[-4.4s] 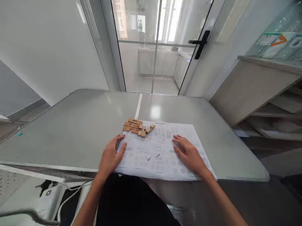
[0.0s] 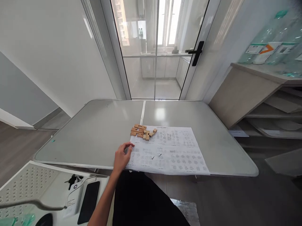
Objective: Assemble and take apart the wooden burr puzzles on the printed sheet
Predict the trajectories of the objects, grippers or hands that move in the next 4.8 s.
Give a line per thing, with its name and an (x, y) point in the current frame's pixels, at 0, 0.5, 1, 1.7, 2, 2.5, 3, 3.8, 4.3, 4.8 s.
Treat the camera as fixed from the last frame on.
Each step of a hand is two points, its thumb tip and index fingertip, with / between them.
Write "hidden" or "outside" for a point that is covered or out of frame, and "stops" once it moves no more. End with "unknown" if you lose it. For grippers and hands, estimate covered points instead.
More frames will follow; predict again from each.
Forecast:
dark brown wooden burr puzzle pieces: (138, 131) (138, 131) (138, 131) (138, 131) (142, 131) (139, 134) (139, 148) (159, 152) (170, 153) (173, 154)
left hand: (131, 146)/(133, 146) (127, 145)/(128, 143) (124, 149)/(118, 156) (136, 145)/(134, 141) (148, 143)/(142, 124) (146, 143)/(141, 128) (148, 156)/(140, 141) (168, 163)/(160, 147) (180, 164)/(174, 148) (168, 150)/(169, 144)

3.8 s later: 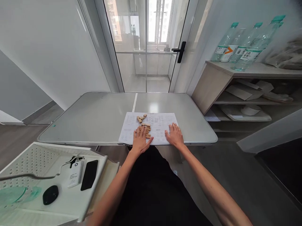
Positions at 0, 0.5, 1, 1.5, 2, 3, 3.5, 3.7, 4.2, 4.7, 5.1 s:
dark brown wooden burr puzzle pieces: (146, 131) (155, 132) (156, 131) (156, 132) (155, 132) (154, 129) stops
left hand: (152, 137)/(147, 127) (161, 137)/(157, 127) (152, 128)/(153, 124) (153, 130)/(154, 127) (152, 130)/(153, 127) (151, 126)/(151, 125) (151, 127)/(150, 123) (151, 128)/(151, 123) stops
right hand: (166, 131)/(169, 125) (167, 130)/(169, 125) (164, 133)/(163, 133) (159, 136)/(160, 133) (158, 138)/(159, 134) (160, 130)/(159, 133) (158, 128)/(157, 131) (158, 128)/(158, 131) (159, 127)/(158, 131) stops

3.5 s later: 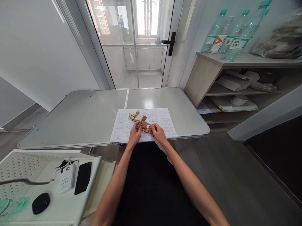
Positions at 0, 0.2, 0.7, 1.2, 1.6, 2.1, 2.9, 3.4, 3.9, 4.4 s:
dark brown wooden burr puzzle pieces: (145, 125) (145, 125) (146, 125) (146, 125) (147, 125) (148, 126) (147, 125) (146, 125) (149, 126) (150, 129)
left hand: (143, 125)/(142, 121) (143, 125)/(143, 121) (143, 126)/(143, 120) (144, 126)/(143, 120) (145, 127)/(143, 119) (147, 128)/(146, 120) (146, 127)/(145, 120) (146, 126)/(145, 121) (147, 128)/(141, 118) (147, 131)/(147, 128)

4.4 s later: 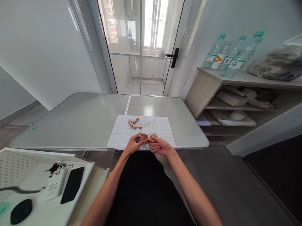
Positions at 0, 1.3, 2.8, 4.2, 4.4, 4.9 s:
dark brown wooden burr puzzle pieces: (150, 138) (143, 141) (138, 142) (144, 136) stops
left hand: (146, 140)/(147, 137) (140, 133)/(140, 139) (137, 132)/(139, 138) (133, 128)/(142, 129) (134, 129)/(143, 129) (153, 145)/(143, 127)
right hand: (147, 137)/(150, 143) (151, 130)/(151, 134) (142, 138)/(142, 139) (147, 133)/(148, 135) stops

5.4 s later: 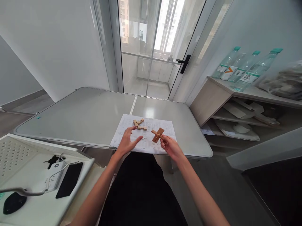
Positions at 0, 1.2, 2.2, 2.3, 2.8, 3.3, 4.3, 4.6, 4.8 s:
dark brown wooden burr puzzle pieces: (158, 135) (173, 124) stops
left hand: (142, 136)/(138, 127) (126, 133)/(127, 129) stops
right hand: (162, 135)/(163, 137) (166, 135)/(167, 135) (169, 133)/(168, 134) stops

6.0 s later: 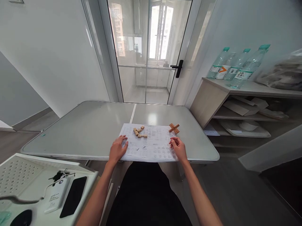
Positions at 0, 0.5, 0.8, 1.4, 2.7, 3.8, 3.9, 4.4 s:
light wooden burr puzzle pieces: (139, 132) (142, 131) (144, 133) (153, 143) stops
left hand: (127, 142)/(128, 139) (148, 136)/(143, 126) (149, 137)/(146, 129) (158, 148)/(159, 140) (152, 148)/(149, 146) (148, 142)/(148, 145) stops
right hand: (171, 139)/(171, 140) (171, 139)/(171, 140) (171, 139)/(170, 140) (171, 139)/(170, 140) (172, 139)/(170, 140) (163, 147)/(164, 146) (163, 147)/(164, 146) (164, 145)/(163, 143)

